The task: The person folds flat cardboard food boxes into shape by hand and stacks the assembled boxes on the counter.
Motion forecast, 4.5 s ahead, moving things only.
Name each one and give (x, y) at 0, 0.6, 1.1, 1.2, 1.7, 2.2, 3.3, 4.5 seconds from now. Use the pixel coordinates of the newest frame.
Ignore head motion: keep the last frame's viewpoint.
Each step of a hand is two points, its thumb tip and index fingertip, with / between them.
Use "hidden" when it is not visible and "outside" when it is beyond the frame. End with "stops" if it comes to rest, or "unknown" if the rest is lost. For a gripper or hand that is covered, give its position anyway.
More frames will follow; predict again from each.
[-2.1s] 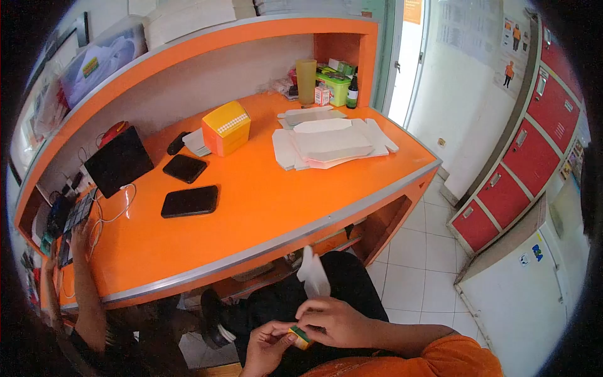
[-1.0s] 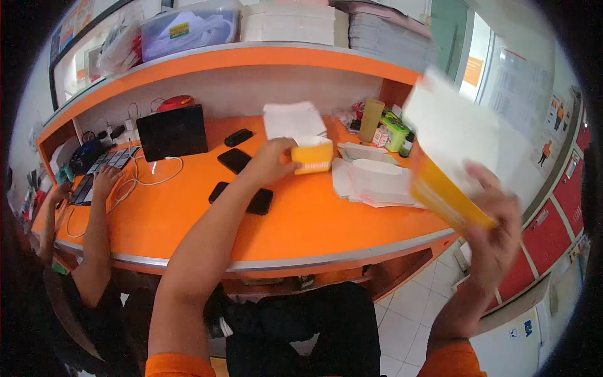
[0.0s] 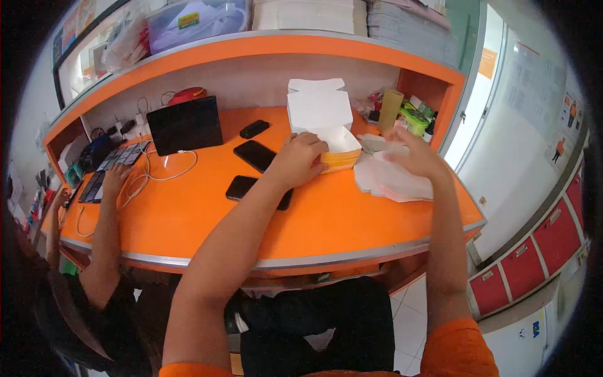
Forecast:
stack of nested yellow-orange food boxes: (337, 160) (338, 160) (337, 153) (336, 151) (321, 131) stops
yellow-orange cardboard food box: (396, 177) (414, 175) (418, 144) (433, 131) (393, 335) (308, 340) (287, 319) (318, 340)
left hand: (325, 169)/(321, 155) (346, 171)/(339, 148) (342, 173)/(338, 142) (344, 172)/(341, 137) (396, 373)/(392, 368) (285, 344)/(289, 337) (307, 358)/(303, 346) (300, 350)/(307, 341)
right hand: (384, 156)/(387, 138) (417, 170)/(417, 167) (434, 156)/(436, 150) (447, 149)/(450, 143) (418, 351)/(402, 349) (325, 333)/(317, 334) (319, 356)/(322, 350) (332, 338)/(318, 327)

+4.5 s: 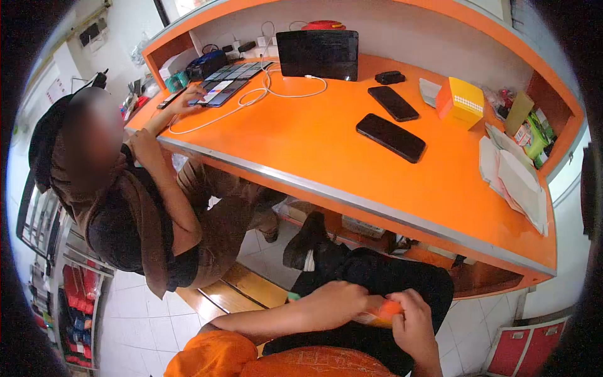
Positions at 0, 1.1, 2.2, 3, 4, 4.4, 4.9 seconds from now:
yellow-orange cardboard food box: (377, 311) (370, 332) (347, 271) (326, 287) (400, 292) (402, 301) (412, 295)
left hand: (361, 314)/(372, 308) (363, 325)/(366, 324) (371, 285)/(380, 285) (361, 316)/(370, 306) (369, 317)/(381, 300) (364, 309)/(375, 295) (375, 314)/(380, 307)
right hand: (396, 315)/(391, 298) (379, 327)/(377, 325) (381, 306)/(387, 303) (377, 309)/(381, 303) (386, 312)/(393, 292) (388, 316)/(394, 305) (399, 316)/(407, 312)

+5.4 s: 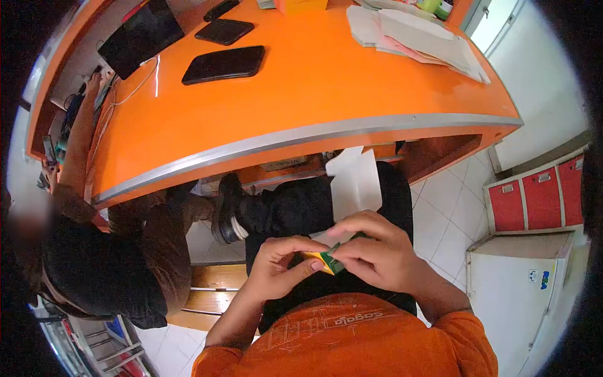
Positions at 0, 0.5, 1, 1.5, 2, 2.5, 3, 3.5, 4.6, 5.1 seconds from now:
stack of nested yellow-orange food boxes: (301, 6) (301, 6) outside (325, 20) (328, 17) (326, 5) outside stops
yellow-orange cardboard food box: (347, 221) (396, 288) outside outside outside outside hidden hidden hidden hidden
yellow-orange cardboard food box: (419, 40) (419, 40) (419, 40) (419, 40) (419, 40) outside (472, 207) (252, 238) (258, 227) (268, 222)
left hand: (321, 266)/(325, 252) (386, 236)/(391, 194) outside (304, 14)/outside (311, 19)/(300, 9) (328, 6)/outside (466, 264)/(481, 114) (269, 316)/(252, 301) (293, 262)/(288, 233) (291, 264)/(290, 230)
right hand: (339, 261)/(338, 252) (444, 319)/(446, 289) (569, 138)/(567, 113) outside (407, 28)/(399, 3) outside (516, 283)/(515, 263) (317, 338)/(323, 319) (298, 275)/(295, 259) (308, 268)/(306, 253)

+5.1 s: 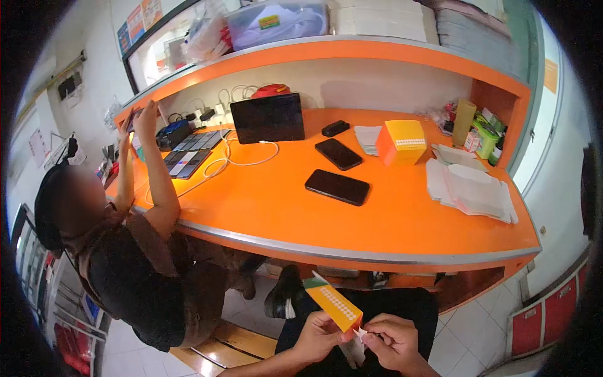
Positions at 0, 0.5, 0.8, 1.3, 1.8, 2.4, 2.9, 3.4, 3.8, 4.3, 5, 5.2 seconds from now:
yellow-orange cardboard food box: (336, 307) (353, 303) (366, 301) (380, 315) (368, 334) (345, 345) (349, 351) (349, 358) (346, 349) (365, 360) (296, 308) (291, 325)
left hand: (350, 335)/(355, 315) (366, 347)/(369, 322) (360, 340)/(374, 330) (348, 348)/(380, 338) (341, 344)/(352, 330) (347, 353)/(345, 343) (346, 355)/(351, 348) (351, 357)/(352, 355) outside outside (331, 319)/(328, 306) (339, 336)/(341, 323)
right hand: (362, 338)/(366, 328) (366, 328)/(392, 312) (367, 346)/(387, 328) (406, 344)/(429, 298) (374, 342)/(369, 324) (353, 352)/(353, 344) (360, 356)/(357, 347) (365, 356)/(368, 352) (379, 369)/(375, 361) (378, 361)/(379, 364) (345, 329)/(351, 329) (344, 330)/(346, 324)

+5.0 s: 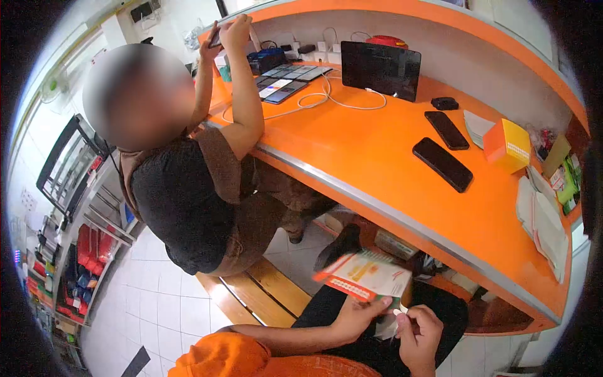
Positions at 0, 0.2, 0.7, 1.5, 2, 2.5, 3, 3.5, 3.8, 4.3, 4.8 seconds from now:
stack of nested yellow-orange food boxes: (507, 145) (507, 145) (507, 145) (507, 145) (507, 145) (507, 145) (507, 145) (509, 147) (518, 169) (515, 182) (505, 183)
yellow-orange cardboard food box: (369, 280) (355, 297) (371, 277) (421, 313) (424, 311) (419, 316) (429, 351) outside hidden (526, 135) (520, 137)
left hand: (387, 300)/(388, 286) (383, 321)/(391, 307) (386, 333)/(399, 321) (388, 336)/(402, 326) (395, 328)/(404, 318) (396, 337)/(407, 330) outside (511, 149)/(504, 120) (515, 177)/(517, 155) (510, 177)/(512, 167) (508, 185)/(521, 163)
right hand: (399, 317)/(405, 319) (401, 319)/(405, 313) (399, 326)/(405, 324) (398, 328)/(408, 308) (411, 329)/(414, 325) (412, 333)/(413, 332) (415, 376)/(419, 373) outside unknown

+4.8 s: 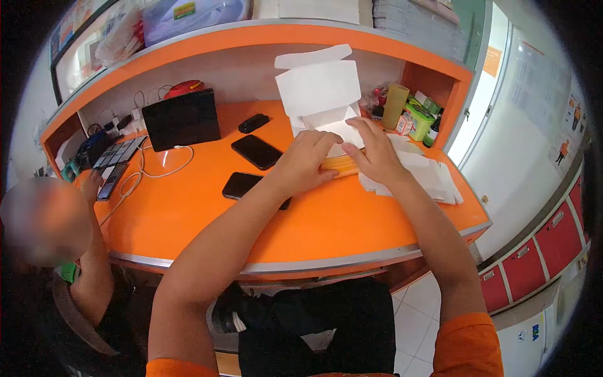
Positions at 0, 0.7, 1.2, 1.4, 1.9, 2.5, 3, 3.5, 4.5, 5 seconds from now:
stack of nested yellow-orange food boxes: (339, 166) (340, 165) (338, 150) (338, 144) (330, 131) stops
yellow-orange cardboard food box: (328, 121) (334, 134) (331, 124) (330, 116) hidden hidden hidden hidden hidden hidden
yellow-orange cardboard food box: (419, 174) (419, 174) (419, 174) (419, 174) (400, 169) (416, 174) (421, 191) (446, 172) (300, 362) (303, 360)
left hand: (334, 172)/(338, 145) (333, 178)/(333, 143) (336, 168)/(331, 136) (339, 157)/(334, 124) unknown
right hand: (345, 145)/(350, 125) (357, 127)/(357, 132) (385, 169)/(388, 152) (386, 174)/(386, 155) (400, 175)/(409, 168) (430, 167)/(428, 160) (423, 176)/(423, 175) (444, 172)/(447, 160) (325, 351)/(318, 348) (312, 359)/(307, 354)

